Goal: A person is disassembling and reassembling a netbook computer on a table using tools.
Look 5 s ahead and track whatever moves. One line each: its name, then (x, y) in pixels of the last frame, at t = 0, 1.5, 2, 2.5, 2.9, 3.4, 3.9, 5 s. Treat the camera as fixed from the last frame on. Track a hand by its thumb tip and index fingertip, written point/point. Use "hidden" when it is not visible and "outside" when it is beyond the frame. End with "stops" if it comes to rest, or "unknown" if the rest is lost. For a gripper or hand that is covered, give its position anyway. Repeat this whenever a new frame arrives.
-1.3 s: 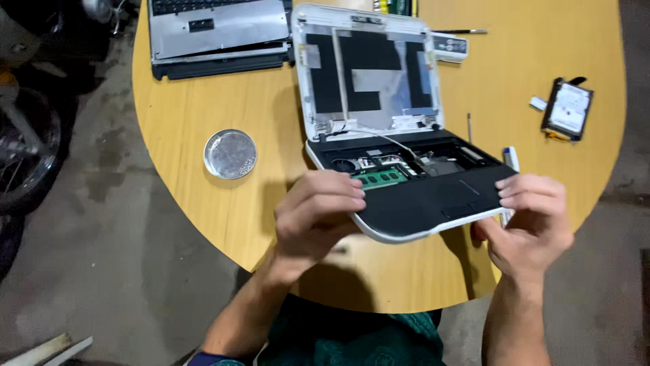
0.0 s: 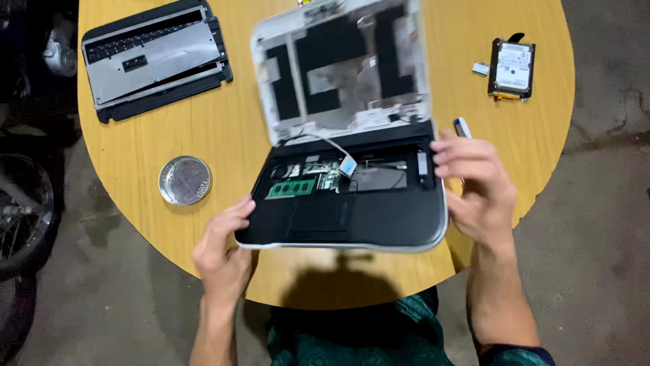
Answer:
open white and black netbook: (345, 147) (372, 157) (374, 156) (375, 156) (374, 156) (373, 153) (387, 159) (374, 144)
left hand: (257, 228)/(250, 226) (324, 245)/(319, 234) (319, 237)/(315, 228) (322, 243)/(313, 229) (320, 241)/(317, 234) (330, 244)/(325, 239) (351, 262)/(334, 249) (318, 224)/(308, 194)
right hand: (426, 183)/(438, 169) (342, 234)/(356, 217) (346, 227)/(349, 212) (344, 227)/(349, 214) (351, 231)/(352, 217) (368, 219)/(397, 198) (398, 234)/(439, 196) (425, 207)/(460, 161)

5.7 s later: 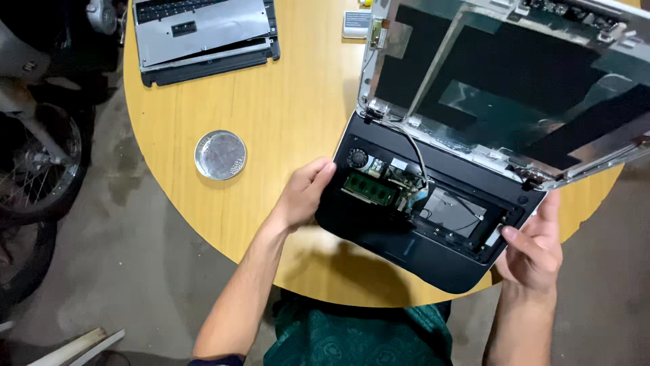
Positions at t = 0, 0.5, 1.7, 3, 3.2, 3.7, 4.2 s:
open white and black netbook: (447, 158) (424, 153) (383, 137) (381, 137) (386, 135) (384, 131) (377, 130)
left hand: (333, 162)/(339, 179) (327, 139)/(352, 147) (306, 128)/(324, 140) (320, 131)/(319, 126) (337, 148)/(310, 123) (456, 202)/(442, 177) (437, 204)/(438, 184)
right hand: (505, 232)/(547, 184) (490, 216)/(512, 156) (487, 162)/(470, 162) (472, 176)/(459, 165) (476, 177)/(464, 166) (468, 180)/(454, 171) (444, 194)/(457, 164)

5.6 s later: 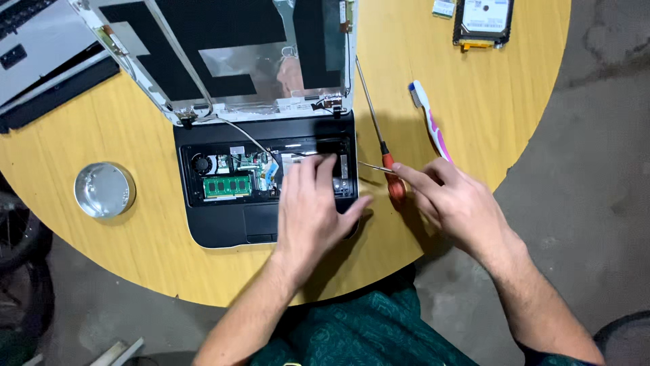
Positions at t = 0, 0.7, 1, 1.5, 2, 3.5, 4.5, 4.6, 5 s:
small clear-handled screwdriver: (394, 172) (395, 160) (384, 156) (393, 179) (400, 203) (389, 179) (388, 162) stops
left hand: (365, 197)/(335, 155) (360, 185)/(334, 160) (356, 182)/(332, 162) (358, 208)/(334, 156) (362, 218)/(335, 157) (363, 191)/(334, 157) (354, 184)/(334, 162) stops
right hand: (421, 185)/(398, 166) (430, 163)/(381, 152) (404, 175)/(390, 152) (421, 192)/(394, 167) (424, 217)/(395, 195) (406, 189)/(389, 181) (407, 170)/(389, 164) (408, 171)/(389, 164) (415, 177)/(390, 156)

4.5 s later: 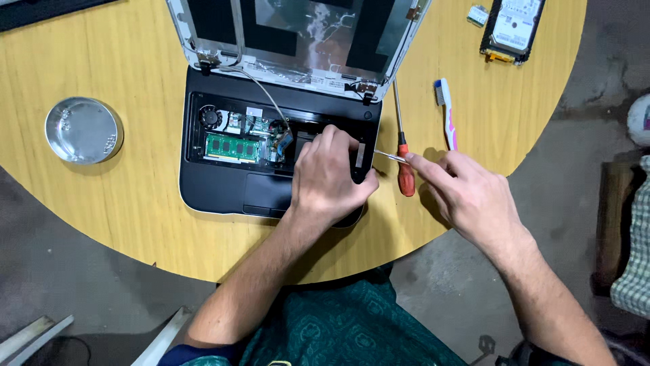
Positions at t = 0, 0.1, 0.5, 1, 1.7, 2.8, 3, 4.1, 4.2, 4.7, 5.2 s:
small clear-handled screwdriver: (408, 162) (407, 162) (408, 158) (379, 154) (406, 159) (381, 164) stops
left hand: (368, 176)/(354, 149) (367, 176)/(354, 149) (370, 174)/(356, 151) (371, 171)/(352, 153) (369, 176)/(355, 149) (369, 181)/(349, 160) stops
right hand: (428, 173)/(411, 162) (427, 174)/(411, 163) (430, 181)/(414, 156) (400, 187)/(395, 148) (418, 164)/(406, 154) (411, 180)/(402, 161) (384, 164)/(406, 170) (423, 160)/(414, 166) (423, 159)/(414, 165) (390, 173)/(410, 172) (422, 168)/(410, 165)

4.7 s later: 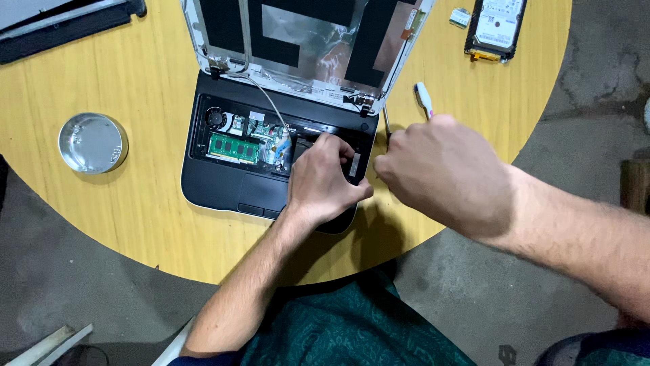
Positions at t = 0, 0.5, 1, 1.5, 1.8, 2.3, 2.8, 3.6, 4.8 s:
small clear-handled screwdriver: (383, 166) (382, 167) (396, 164) (412, 161) (455, 188) (399, 197) (372, 210) (365, 210) (377, 247)
left hand: (369, 184)/(349, 159) (367, 183)/(351, 158) (375, 183)/(349, 160) (367, 181)/(351, 157) (369, 177)/(352, 156) (368, 166)/(356, 152) (361, 169)/(380, 163) (361, 173)/(369, 165) (343, 240)/(343, 187)
right hand: (388, 172)/(407, 173) (420, 171)/(409, 167) (382, 159)/(400, 176) (446, 180)/(429, 177) (448, 206)/(441, 177) (387, 206)/(386, 188) (359, 215)/(374, 184) (354, 219)/(365, 180) (387, 262)/(375, 246)

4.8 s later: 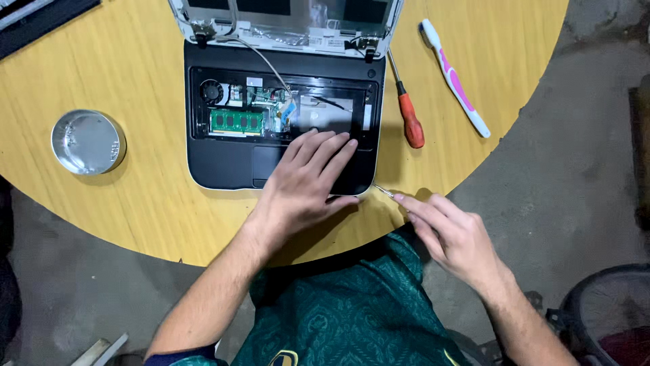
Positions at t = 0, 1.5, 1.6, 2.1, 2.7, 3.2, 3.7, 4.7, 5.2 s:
open white and black netbook: (284, 79) (282, 69) (280, 69) (280, 71) (280, 72) (305, 69) (305, 69) (304, 69) (288, 63)
small clear-handled screwdriver: (400, 200) (416, 91) (416, 91) (413, 88) (407, 74) (403, 106) hidden hidden (382, 80)
left hand: (363, 200)/(354, 143) (380, 126)/(341, 107) (382, 119)/(342, 109) (379, 113)/(346, 110) (386, 120)/(341, 110) (385, 145)/(348, 127) (381, 144)/(347, 128) (380, 149)/(347, 126) (376, 129)/(341, 115)
right hand: (413, 214)/(398, 200) (432, 104)/(421, 89) (434, 104)/(420, 90) (439, 99)/(420, 82) (432, 101)/(417, 67) (424, 121)/(431, 112) (405, 93)/(433, 113) (398, 125)/(412, 139) (411, 85)/(404, 78)

